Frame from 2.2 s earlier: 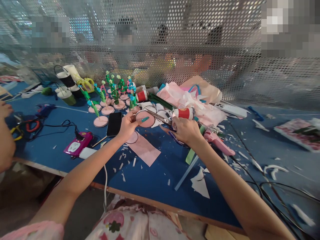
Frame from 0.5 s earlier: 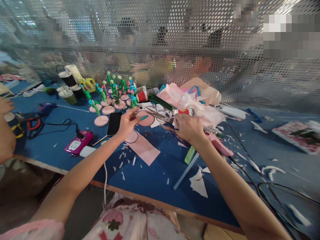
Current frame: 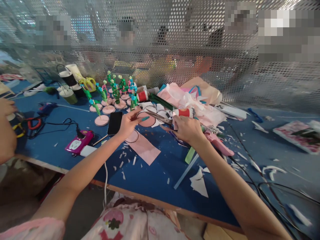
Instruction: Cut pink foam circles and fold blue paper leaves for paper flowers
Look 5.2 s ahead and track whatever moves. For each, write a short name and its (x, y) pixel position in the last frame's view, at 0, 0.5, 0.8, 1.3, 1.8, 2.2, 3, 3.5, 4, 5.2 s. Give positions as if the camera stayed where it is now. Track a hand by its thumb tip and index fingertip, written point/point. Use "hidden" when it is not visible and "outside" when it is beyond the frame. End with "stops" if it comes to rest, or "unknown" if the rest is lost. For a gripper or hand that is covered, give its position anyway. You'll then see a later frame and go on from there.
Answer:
blue-handled scissors: (165, 120) (165, 120) (165, 121) (165, 121) (171, 118) (171, 118) (167, 120) (167, 121) (168, 119) (168, 123)
right hand: (164, 125)/(173, 123) (163, 126)/(173, 124) (163, 125)/(173, 121) (164, 126)/(175, 125) (168, 123)/(178, 123) (170, 121)/(178, 120) (164, 125)/(174, 124) (163, 126)/(173, 125) (167, 122)/(175, 119) (163, 125)/(172, 126)

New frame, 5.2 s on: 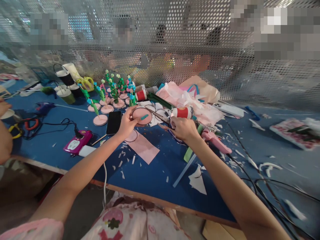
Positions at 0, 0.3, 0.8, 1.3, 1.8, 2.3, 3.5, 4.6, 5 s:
pink foam circle: (142, 116) (141, 114) (144, 118) (146, 118) (146, 121) stops
blue-handled scissors: (166, 122) (172, 120) (176, 127) (176, 127) (172, 126) (177, 123) (170, 129) (171, 130) (172, 124)
left hand: (144, 117)/(139, 108) (142, 116)/(136, 107) (144, 120)/(143, 113) (143, 120)/(146, 112) (143, 122)/(147, 118) (145, 122)/(143, 114) (144, 122)/(145, 114) (144, 121)/(143, 112) (145, 120)/(143, 112)
right hand: (162, 124)/(171, 124) (171, 125)/(179, 125) (185, 201)/(163, 181) (173, 161)/(160, 150) (170, 137)/(178, 129) (180, 127)/(192, 117) (172, 137)/(175, 130) (172, 137)/(176, 133) (174, 134)/(182, 132)

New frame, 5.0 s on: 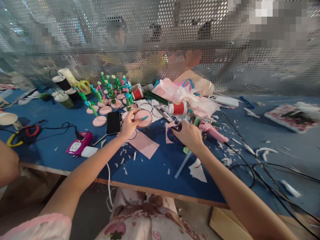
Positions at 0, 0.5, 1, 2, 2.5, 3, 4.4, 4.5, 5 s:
blue-handled scissors: (170, 119) (168, 120) (166, 125) (163, 129) (163, 129) (163, 129) (163, 129) (163, 129) hidden
black craft knife: hidden hidden hidden hidden hidden hidden (178, 123) (173, 124) (166, 130)
bunch of white and green strips: hidden hidden hidden (205, 102) (201, 91) (198, 78) (164, 95) stops
left hand: (143, 117)/(141, 110) (144, 118)/(141, 108) (145, 119)/(144, 113) (147, 120)/(144, 119) (148, 121)/(143, 117) (146, 119)/(142, 115) (142, 116)/(141, 104) (143, 117)/(144, 107) (148, 125)/(153, 116)
right hand: (172, 128)/(179, 126) (166, 132)/(170, 126) (165, 127)/(168, 127) (198, 106)/(198, 107) unknown

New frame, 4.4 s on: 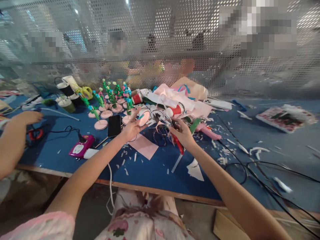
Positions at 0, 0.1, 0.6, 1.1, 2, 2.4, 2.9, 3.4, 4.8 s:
pink foam circle: (143, 118) (145, 119) (148, 124) (145, 121) (138, 117) (138, 119) stops
black craft knife: (175, 125) (171, 126) (164, 132) (162, 127) (153, 121) stops
left hand: (142, 119)/(141, 108) (143, 120)/(144, 110) (148, 127)/(152, 119) (146, 123)/(147, 119) (138, 117)/(137, 117) (139, 120)/(136, 117) (139, 119)/(138, 119) stops
right hand: (167, 127)/(170, 122) (164, 130)/(166, 123) (159, 135)/(159, 128) (157, 131)/(157, 117) (149, 126)/(146, 113) (150, 126)/(146, 113) (148, 127)/(147, 113) (149, 127)/(148, 114) (150, 127)/(150, 113)

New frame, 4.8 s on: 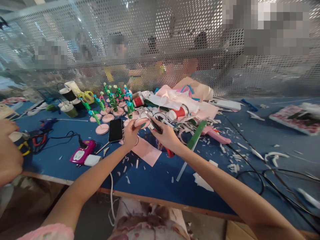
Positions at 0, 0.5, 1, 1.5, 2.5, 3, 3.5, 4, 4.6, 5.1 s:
left hand: (141, 125)/(141, 122) (141, 127)/(143, 125) (140, 126)/(142, 124) (142, 127)/(143, 126) (141, 122)/(139, 120) (141, 123)/(138, 125) (141, 125)/(140, 125) (143, 127)/(142, 128) (145, 129)/(142, 131) (141, 124)/(140, 115)

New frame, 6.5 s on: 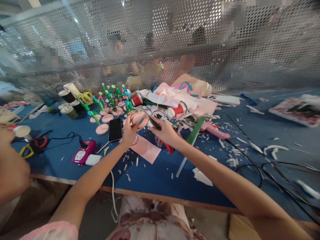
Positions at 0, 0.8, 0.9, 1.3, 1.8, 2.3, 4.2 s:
pink foam circle: (139, 120) (141, 122) (142, 123) (140, 120) (138, 120) (139, 121) (145, 129)

